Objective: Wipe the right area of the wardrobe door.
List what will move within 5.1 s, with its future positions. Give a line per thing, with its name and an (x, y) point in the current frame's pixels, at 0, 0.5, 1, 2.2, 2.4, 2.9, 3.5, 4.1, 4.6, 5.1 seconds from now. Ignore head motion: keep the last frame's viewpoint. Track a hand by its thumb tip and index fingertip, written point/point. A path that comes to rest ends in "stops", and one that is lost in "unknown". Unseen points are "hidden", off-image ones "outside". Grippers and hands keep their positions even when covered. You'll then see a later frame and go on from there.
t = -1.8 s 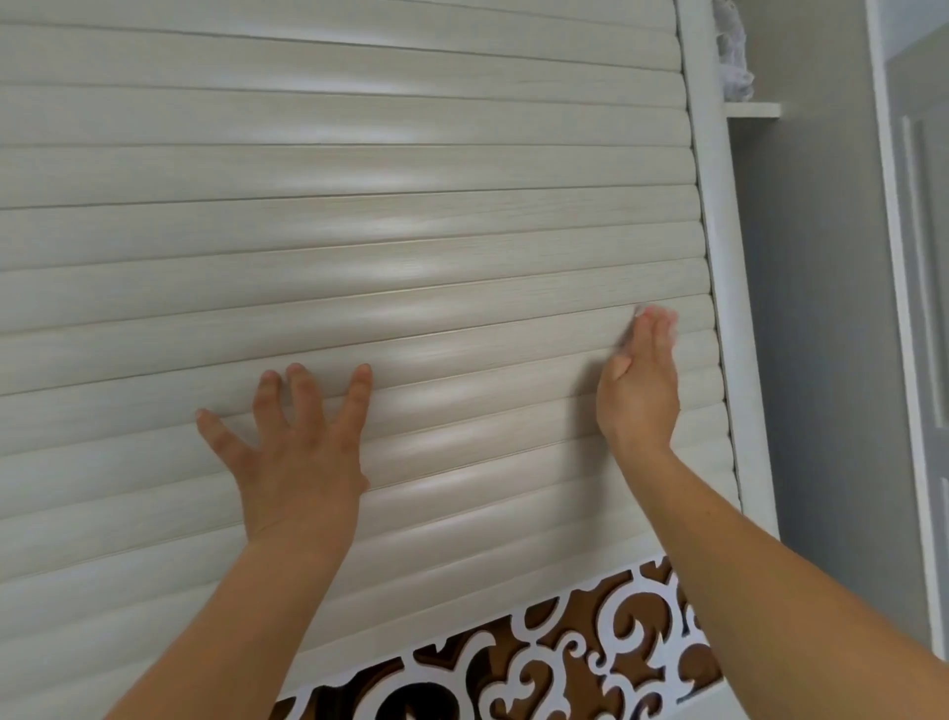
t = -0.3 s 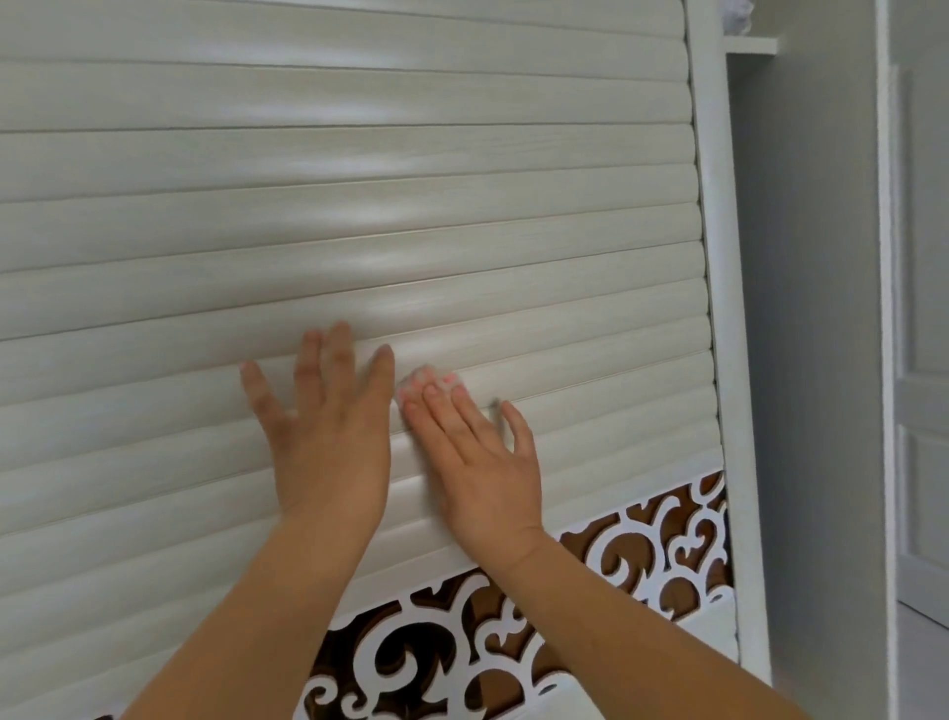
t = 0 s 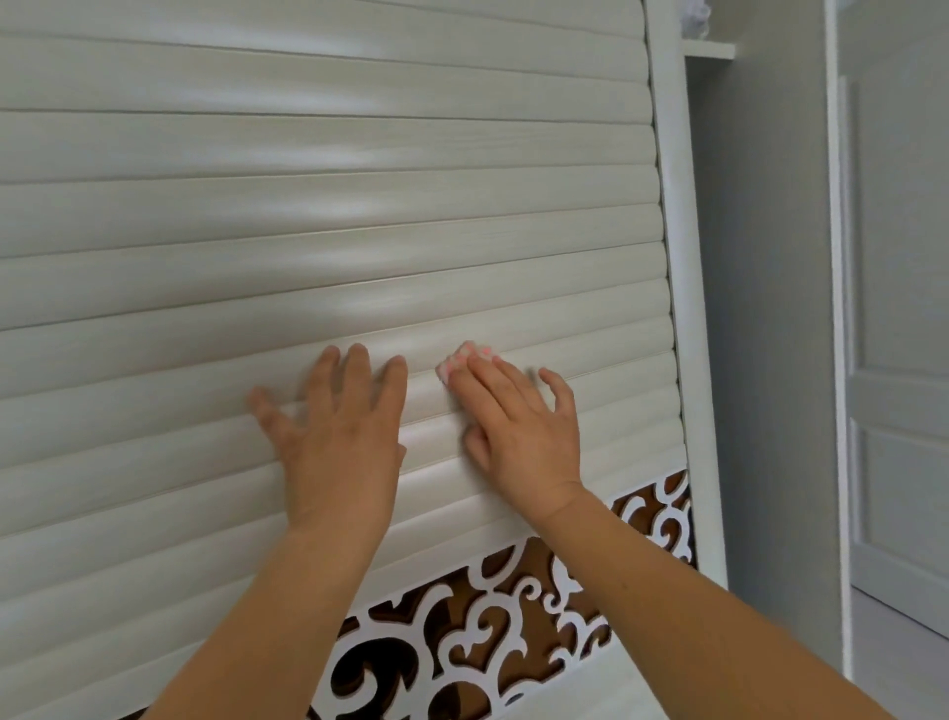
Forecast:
pink and white zigzag cloth: (461, 361) (631, 357) (520, 266) (594, 397) (584, 409) (573, 457) (586, 415) (525, 485) (622, 602) (670, 703)
left hand: (404, 432)/(395, 344) (407, 430)/(402, 337) (405, 428)/(400, 330) (367, 481)/(371, 370) (379, 436)/(373, 337) (401, 443)/(391, 350) (414, 441)/(413, 352) (363, 548)/(395, 446) (437, 641)/(458, 600) outside
right hand: (483, 417)/(459, 367) (638, 333)/(638, 315) (531, 330)/(523, 262) (621, 370)/(649, 341) (609, 377)/(632, 346) (582, 426)/(587, 385) (594, 425)/(583, 415) (537, 498)/(521, 461) (627, 588)/(619, 555) (676, 699)/(668, 669)

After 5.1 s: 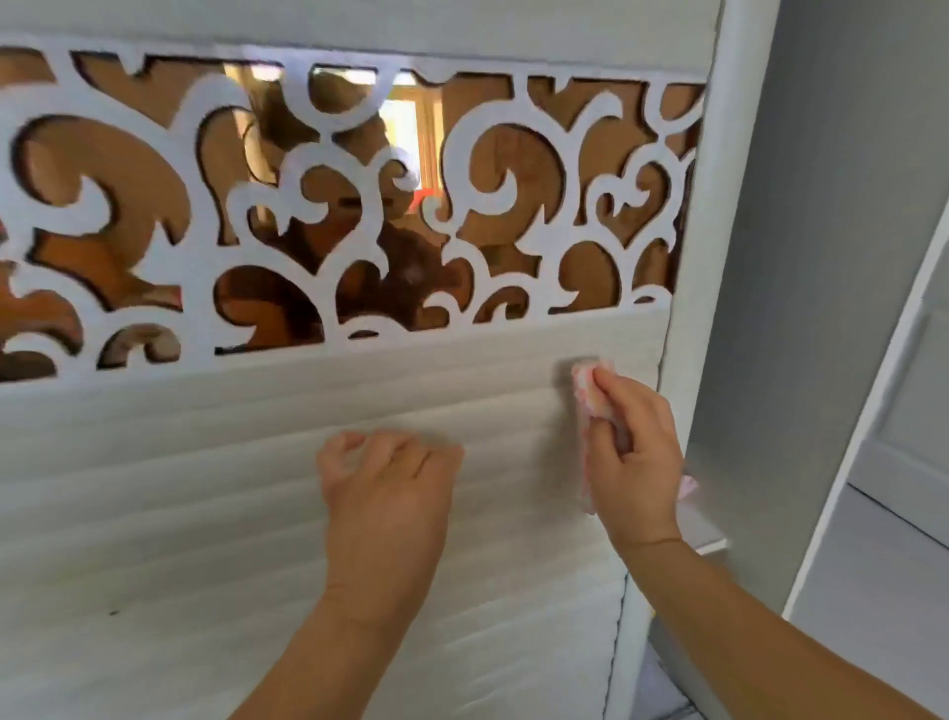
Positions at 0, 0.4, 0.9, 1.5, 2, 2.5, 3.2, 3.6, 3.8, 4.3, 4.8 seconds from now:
pink and white zigzag cloth: (590, 408) (565, 436) (575, 380) (396, 468) (591, 445) (398, 488) (427, 573) (494, 489) (493, 490) (356, 564) (436, 539)
left hand: (406, 476)/(437, 467) (423, 534)/(426, 543) (326, 546)/(324, 482) (316, 551)/(325, 481) (302, 599)/(313, 528) (305, 604)/(319, 525) (268, 652)/(280, 571) (274, 651)/(278, 573) (279, 651)/(279, 572) (278, 655)/(280, 578) (258, 669)/(250, 591)
right hand: (599, 405)/(598, 371) (561, 446)/(576, 401) (567, 404)/(573, 346) (412, 478)/(394, 437) (586, 467)/(601, 423) (409, 536)/(392, 476) (441, 530)/(425, 533) (507, 512)/(519, 473) (488, 517)/(511, 480) (381, 578)/(369, 540) (465, 565)/(446, 515)

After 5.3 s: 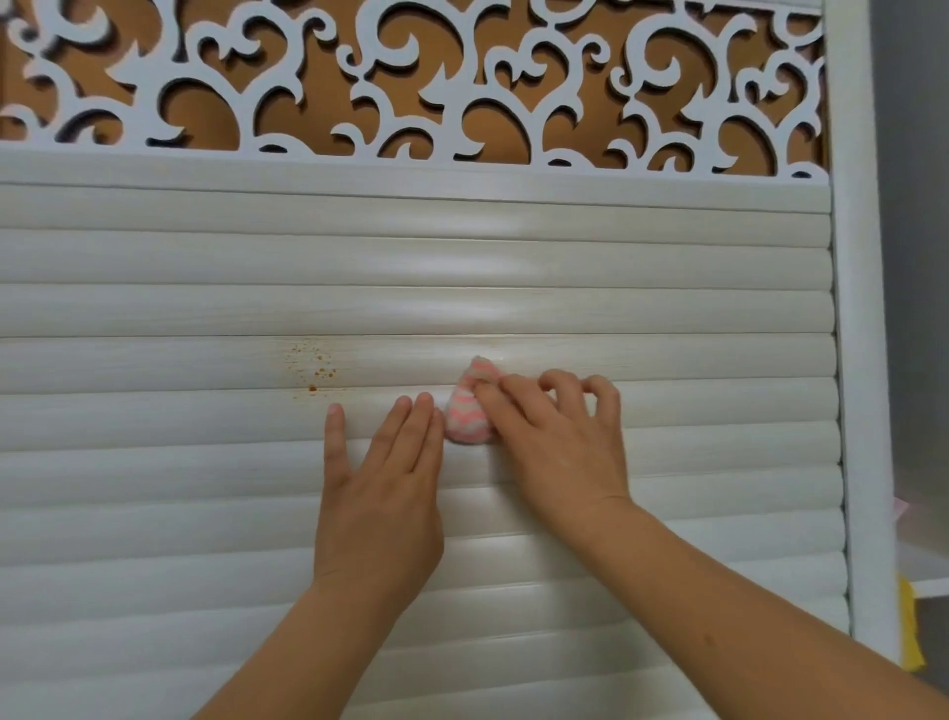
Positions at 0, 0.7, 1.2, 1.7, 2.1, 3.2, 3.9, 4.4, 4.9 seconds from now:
pink and white zigzag cloth: (470, 407) (430, 357) (461, 357) (661, 332) (427, 317) (458, 402) (512, 405) (503, 379) (494, 468)
left hand: (406, 490)/(416, 423) (405, 487)/(419, 426) (407, 486)/(414, 426) (412, 480)/(419, 428) (408, 477)/(414, 426) (417, 480)/(420, 432) (414, 486)/(413, 429) (384, 544)/(394, 485) (376, 550)/(385, 486)
right hand: (520, 424)/(493, 385) (461, 387)/(450, 354) (499, 379)/(489, 355) (680, 349)/(676, 325) (464, 328)/(444, 299) (489, 424)/(475, 385) (540, 426)/(528, 395) (517, 378)/(500, 358) (513, 479)/(486, 446)

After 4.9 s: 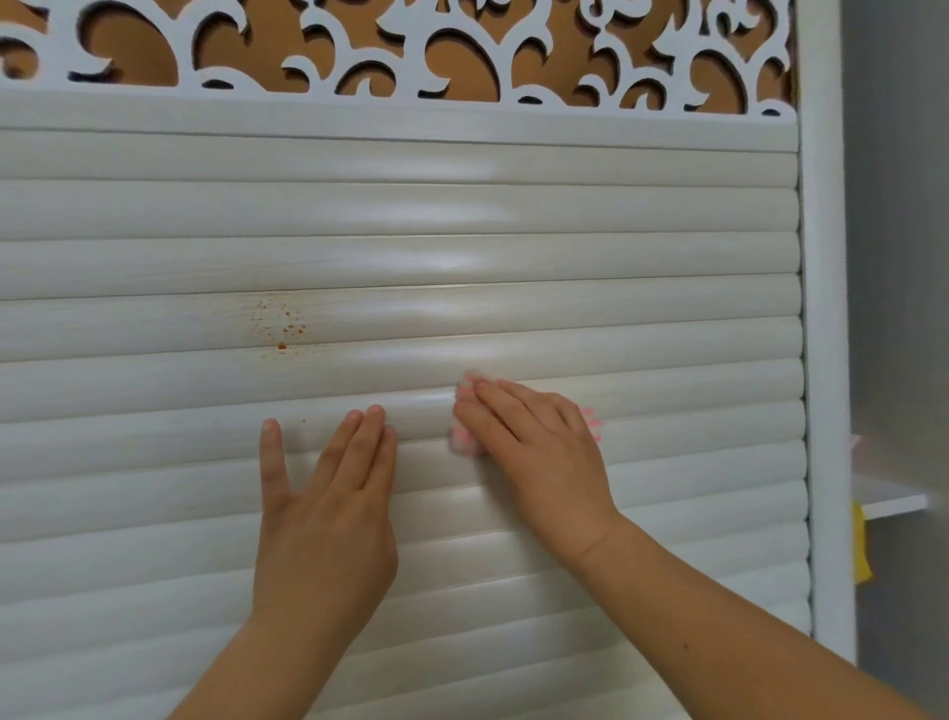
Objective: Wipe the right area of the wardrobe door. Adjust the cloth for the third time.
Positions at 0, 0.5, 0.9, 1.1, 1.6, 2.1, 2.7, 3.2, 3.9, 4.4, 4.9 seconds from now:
pink and white zigzag cloth: (474, 419) (658, 377) (604, 413) (503, 422) (483, 516) (449, 582) (448, 588) (466, 619) (422, 601) (426, 542) (396, 425)
left hand: (359, 504)/(364, 443) (362, 507)/(364, 445) (373, 507)/(371, 443) (379, 508)/(371, 444) (398, 493)/(414, 461) (433, 537)/(435, 558) (386, 553)/(389, 582) (456, 576)/(445, 573) (403, 558)/(416, 542) (372, 493)/(357, 485) (323, 436)/(355, 407)
right hand: (494, 428)/(466, 398) (673, 380)/(650, 345) (628, 411)/(624, 371) (530, 410)/(511, 374) (480, 480)/(454, 460) (480, 512)/(448, 525) (480, 528)/(454, 529) (470, 526)/(447, 540) (415, 588)/(392, 508) (427, 571)/(437, 443) (382, 415)/(393, 370)

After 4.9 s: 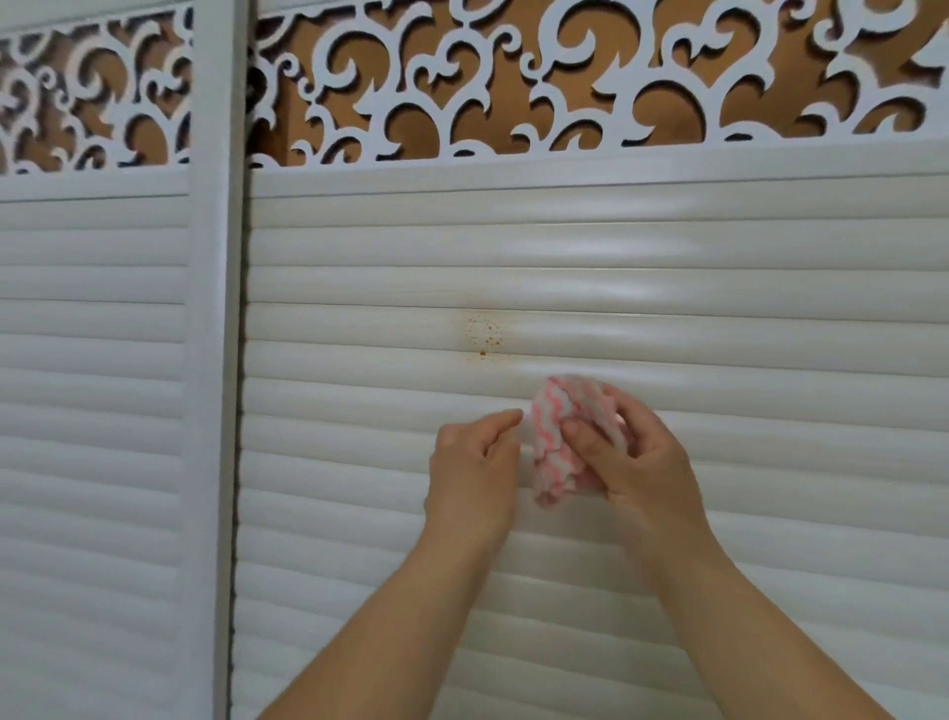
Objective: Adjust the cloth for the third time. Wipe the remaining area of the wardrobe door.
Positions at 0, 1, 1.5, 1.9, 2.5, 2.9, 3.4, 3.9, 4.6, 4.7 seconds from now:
pink and white zigzag cloth: (568, 430) (435, 310) (507, 325) (483, 320) (335, 322) (304, 348) (402, 364) (397, 358) (483, 378) (485, 377)
left hand: (509, 429)/(535, 410) (379, 445)/(415, 404) (375, 442)/(410, 393) (378, 442)/(411, 397) (339, 467)/(381, 409) (356, 507)/(386, 429) (331, 505)/(369, 427) (353, 451)/(368, 376) (383, 477)/(393, 404) (385, 464)/(391, 386)
right hand: (558, 420)/(570, 385) (433, 363)/(433, 302) (532, 345)/(514, 317) (502, 350)/(496, 318) (355, 325)/(336, 329) (322, 365)/(303, 362) (418, 376)/(405, 375) (411, 388)/(404, 369) (503, 399)/(488, 365) (502, 399)/(486, 363)

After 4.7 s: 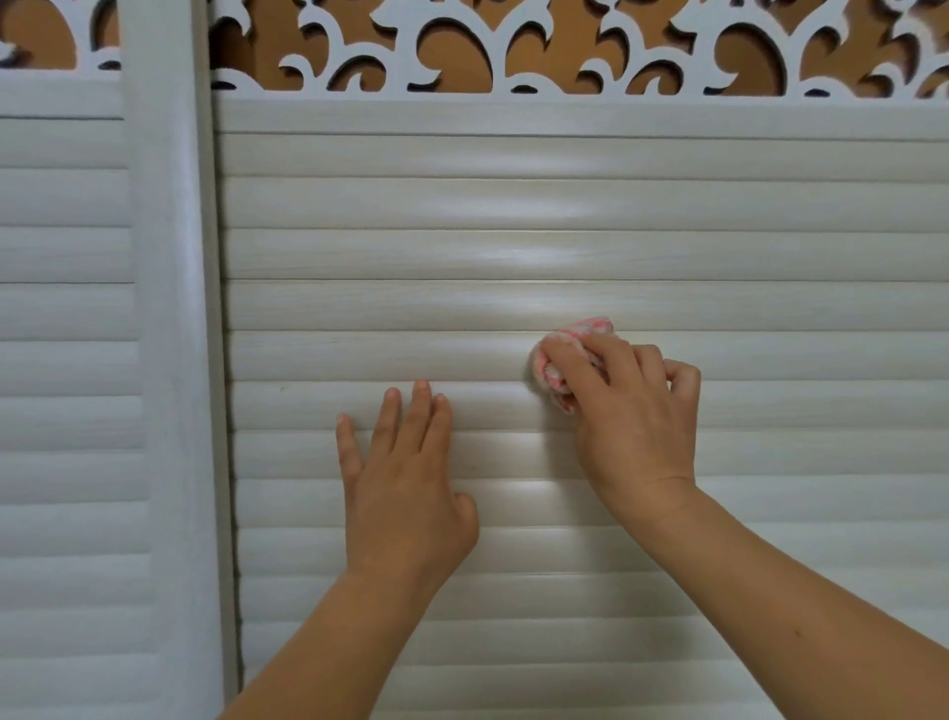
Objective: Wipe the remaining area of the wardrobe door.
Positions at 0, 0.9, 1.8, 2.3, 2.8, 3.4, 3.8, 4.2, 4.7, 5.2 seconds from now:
pink and white zigzag cloth: (564, 361) (517, 350) (607, 345) (529, 343) (519, 321) (572, 302) (741, 327) (576, 378) (588, 406) (481, 455)
left hand: (456, 477)/(441, 379) (427, 465)/(428, 368) (401, 459)/(421, 370) (380, 509)/(400, 438) (408, 491)/(424, 437) (403, 480)/(420, 426) (399, 475)/(419, 419) (401, 481)/(408, 427) (404, 479)/(418, 423) (406, 472)/(434, 420)
right hand: (594, 384)/(559, 345) (537, 369)/(519, 322) (645, 379)/(611, 339) (550, 376)/(535, 356) (527, 355)/(509, 324) (581, 334)/(569, 307) (752, 329)/(761, 313) (573, 387)/(596, 367) (597, 426)/(598, 392) (490, 469)/(501, 428)

